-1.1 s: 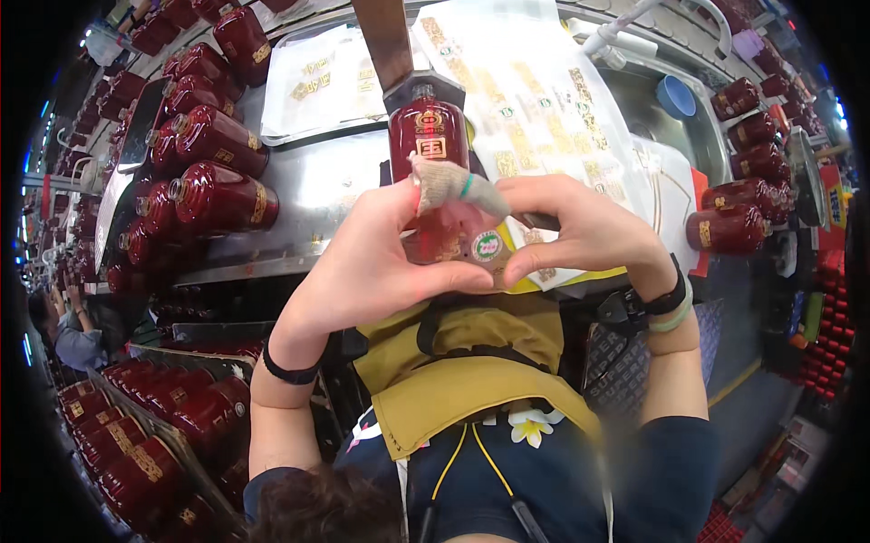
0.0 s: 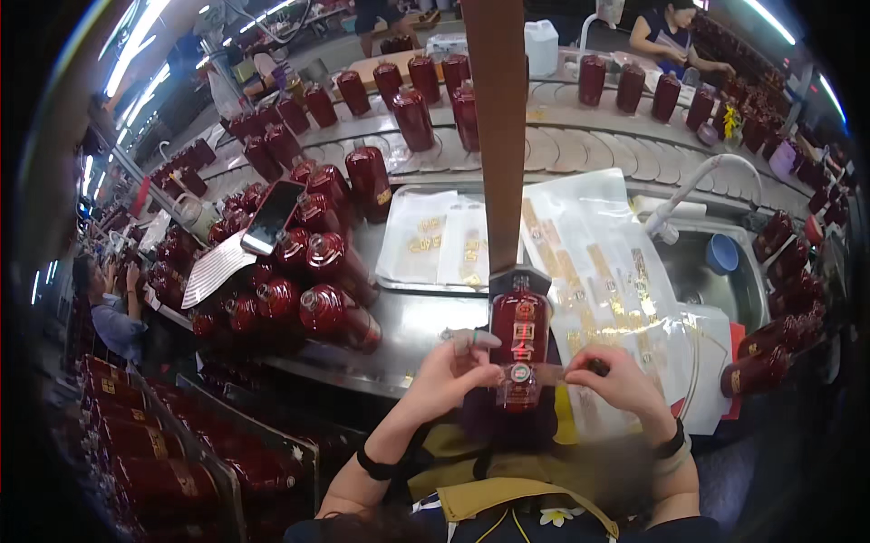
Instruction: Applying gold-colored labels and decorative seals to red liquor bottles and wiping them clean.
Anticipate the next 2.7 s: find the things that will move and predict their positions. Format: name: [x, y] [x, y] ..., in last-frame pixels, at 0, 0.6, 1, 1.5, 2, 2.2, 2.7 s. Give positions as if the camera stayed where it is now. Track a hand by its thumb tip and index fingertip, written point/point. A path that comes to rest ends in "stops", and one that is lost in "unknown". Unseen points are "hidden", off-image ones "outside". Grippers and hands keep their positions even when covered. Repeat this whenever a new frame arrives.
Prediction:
gold label strip with round seal: [525, 373] [689, 277] [677, 277] [632, 276] [630, 304] [614, 331] [539, 403]
small red scraper: [466, 361] [469, 340] [472, 336] [532, 315] [590, 292] [564, 321] [483, 395]
left hand: [495, 367]/[496, 342] [482, 356]/[479, 325] [487, 350]/[486, 321] [615, 245]/[620, 223] [602, 305]/[610, 278] [600, 339]/[608, 313] [505, 402]/[518, 373]
right hand: [569, 375]/[571, 372] [698, 279]/[709, 278] [702, 250]/[708, 263] [664, 218]/[668, 249] [662, 304]/[674, 307] [608, 359]/[601, 308] [562, 411]/[567, 401]

